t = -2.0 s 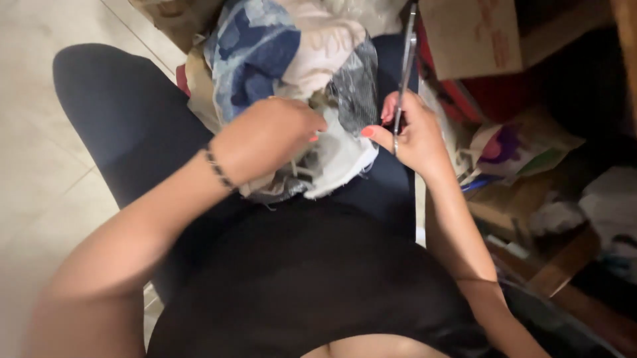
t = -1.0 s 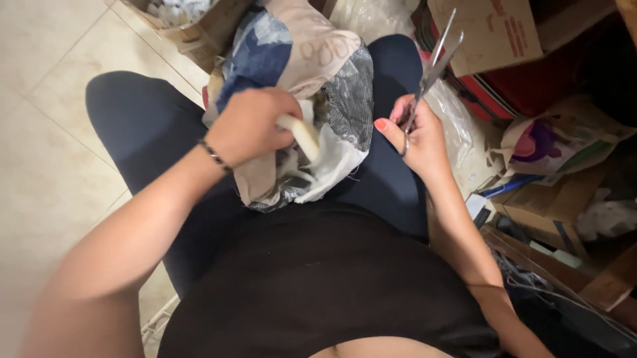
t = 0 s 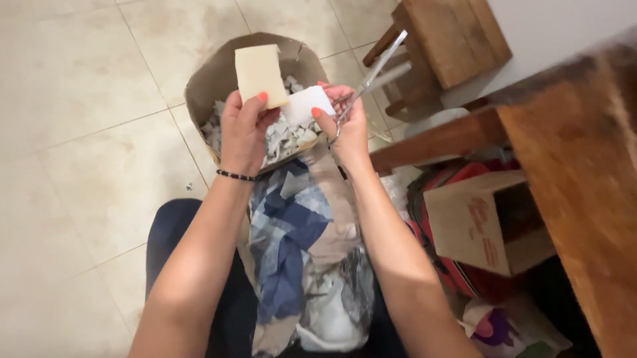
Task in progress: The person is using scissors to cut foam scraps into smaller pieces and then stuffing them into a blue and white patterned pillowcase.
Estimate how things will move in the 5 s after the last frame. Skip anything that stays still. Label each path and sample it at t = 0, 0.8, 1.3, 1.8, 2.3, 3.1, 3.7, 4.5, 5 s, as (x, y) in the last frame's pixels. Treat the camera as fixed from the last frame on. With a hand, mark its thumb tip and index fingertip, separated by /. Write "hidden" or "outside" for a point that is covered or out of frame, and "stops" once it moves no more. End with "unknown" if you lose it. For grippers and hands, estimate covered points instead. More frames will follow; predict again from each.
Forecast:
metal scissors: (362, 87) (328, 114) (308, 115) (304, 123) (300, 125) (300, 122) (297, 125) (294, 127) (291, 130)
cream rectangular foam piece: (260, 76) (256, 76) (267, 79) (243, 73) (255, 77) (262, 83) (247, 81) (252, 86) (262, 85)
white rectangular foam piece: (307, 104) (281, 83) (289, 91) (266, 92) (276, 101) (292, 99) (271, 97) (275, 110) (281, 107)
left hand: (265, 95)/(260, 88) (275, 91)/(268, 101) (282, 99)/(274, 101) (248, 90)/(245, 107) (262, 96)/(257, 107) (280, 99)/(278, 104) (260, 96)/(263, 103) (265, 106)/(265, 108) (274, 105)/(272, 109)
right hand: (310, 107)/(329, 90) (311, 140)/(313, 137) (293, 141)/(303, 148) (298, 144)/(305, 153) (291, 152)/(311, 153) (293, 144)/(297, 152) (285, 147)/(298, 154) (288, 154)/(301, 155) (285, 151)/(296, 158)

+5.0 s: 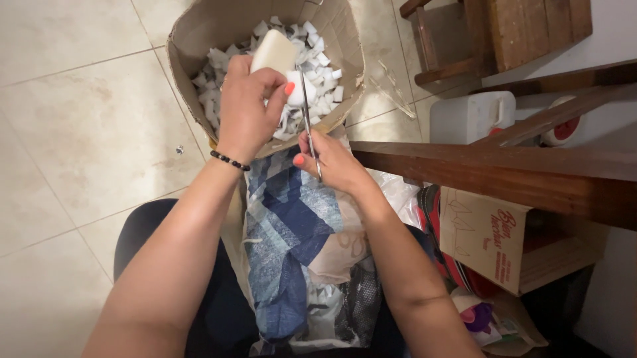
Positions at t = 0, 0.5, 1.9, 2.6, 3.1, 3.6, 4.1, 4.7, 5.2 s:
cream rectangular foam piece: (274, 54) (249, 47) (285, 88) (275, 83) (276, 91) (279, 82) (269, 77) (283, 89) (270, 62)
white rectangular foam piece: (298, 88) (276, 79) hidden hidden hidden hidden hidden hidden hidden
left hand: (288, 85)/(285, 89) (264, 76)/(263, 81) (276, 83)/(260, 59) (266, 70)/(256, 45) (273, 77)/(261, 57) (271, 79)/(250, 55) (263, 72)/(257, 53) (279, 83)/(273, 68) (262, 75)/(253, 55)
right hand: (297, 157)/(309, 154) (298, 150)/(308, 159) (301, 155)/(303, 154) (299, 163)/(307, 159) (289, 157)/(314, 159) (299, 162)/(304, 158) (298, 144)/(304, 155) (288, 156)/(310, 159) (308, 150)/(308, 157)

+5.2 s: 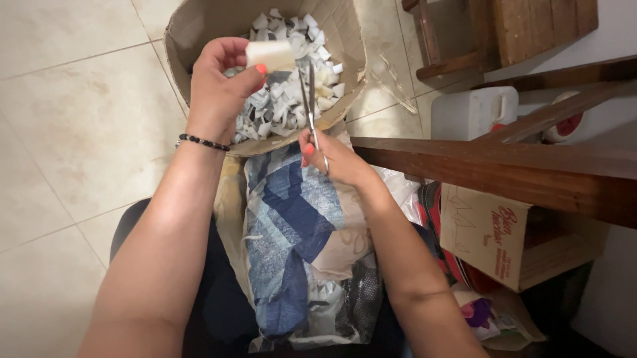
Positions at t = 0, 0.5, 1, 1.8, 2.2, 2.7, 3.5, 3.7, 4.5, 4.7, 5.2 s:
metal scissors: (311, 117) (305, 109) (304, 123) (319, 126) (456, 266) (376, 297) (450, 338) (442, 337) outside outside outside
blue and white patterned pillowcase: (311, 242) (311, 242) (311, 242) (311, 242) (311, 242) (322, 248) (338, 266) (336, 263) (322, 264) stops
cream rectangular foam piece: (270, 56) (288, 77) (282, 74) (272, 75) hidden hidden hidden hidden hidden hidden hidden
handful of mixed foam scraps: hidden hidden hidden hidden hidden hidden (334, 302) (343, 343) outside outside outside
left hand: (262, 69)/(252, 49) (281, 88)/(277, 74) (277, 82)/(263, 72) (276, 80)/(260, 66) (325, 170)/(316, 172) (325, 287)/(334, 279) (335, 328)/(357, 325) outside outside outside outside
right hand: (308, 146)/(308, 154) (293, 142)/(303, 151) (298, 158)/(301, 157) (303, 148)/(311, 158) (419, 299)/(425, 273) (365, 317)/(383, 301) (406, 332)/(422, 336) (398, 332)/(415, 337) outside outside outside

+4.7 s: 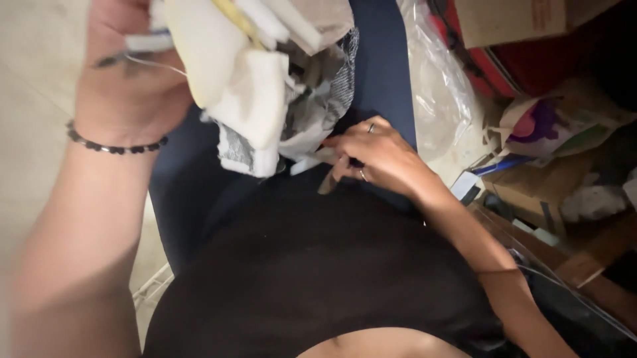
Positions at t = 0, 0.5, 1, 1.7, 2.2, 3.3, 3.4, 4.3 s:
metal scissors: (338, 169) (488, 82) (438, 11) outside outside outside outside outside
handful of mixed foam scraps: (244, 75) (237, 82) (276, 74) (297, 77) stops
short white foam strip: (311, 161) (398, 100) (354, 45) outside outside outside outside hidden
long white foam strip: (294, 25) (266, 31) (303, 19) outside outside outside outside hidden
left hand: (222, 86)/(209, 36) (197, 80)/(186, 27) (270, 65)/(253, 29) outside outside outside outside outside
right hand: (332, 171)/(325, 147) (408, 112)/(434, 108) (352, 34)/(386, 36) outside outside outside outside outside

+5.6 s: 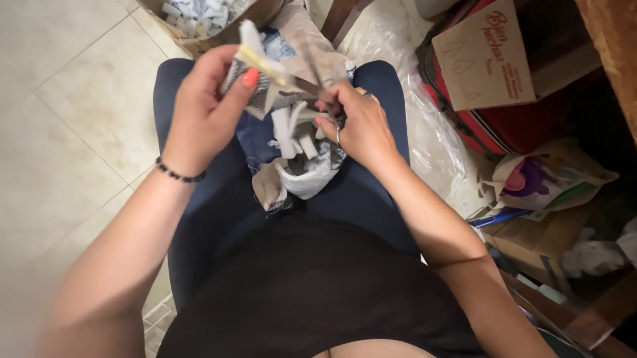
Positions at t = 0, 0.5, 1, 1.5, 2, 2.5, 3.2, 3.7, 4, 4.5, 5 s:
metal scissors: (323, 94) (381, 73) (419, 37) (388, 65) (373, 68) (351, 89) outside outside outside outside outside
blue and white patterned pillowcase: (297, 119) (297, 119) (297, 119) (297, 119) (296, 97) (297, 122) stops
white and yellow-edged foam scraps: (261, 68) (302, 109) (273, 105) (260, 90) (248, 75) (237, 61) outside outside outside outside outside
left hand: (249, 74)/(249, 49) (320, 158)/(307, 88) (224, 67)/(236, 53) (316, 124)/(297, 130) (306, 134)/(305, 140) (236, 54)/(244, 32) outside outside outside outside outside
right hand: (313, 125)/(325, 104) (334, 119)/(360, 106) (337, 93)/(377, 77) (323, 104)/(365, 81) (349, 100)/(366, 84) (328, 116)/(342, 104) outside outside outside outside outside

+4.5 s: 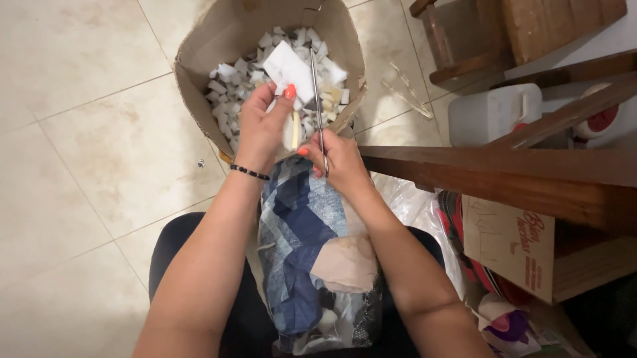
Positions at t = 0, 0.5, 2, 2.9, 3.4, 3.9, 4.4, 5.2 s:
metal scissors: (318, 111) (323, 134) (313, 125) (311, 121) (314, 140) (318, 119) (314, 145) (318, 145)
white and yellow-edged foam scraps: (291, 85) (293, 105) (280, 117) (275, 110) (280, 130) (270, 117) (280, 141) (284, 132)
left hand: (293, 89)/(293, 87) (293, 105)/(295, 94) (274, 115)/(271, 85) (266, 102)/(266, 88) (281, 122)/(289, 106) (265, 109)/(269, 96) (276, 134)/(291, 124) (284, 126)/(287, 116)
right hand: (298, 148)/(313, 156) (304, 171)/(325, 152) (304, 163)/(333, 156) (298, 162)/(321, 158) (314, 183)/(315, 171) (309, 160)/(325, 161) (320, 190)/(329, 176) (301, 187)/(326, 164)

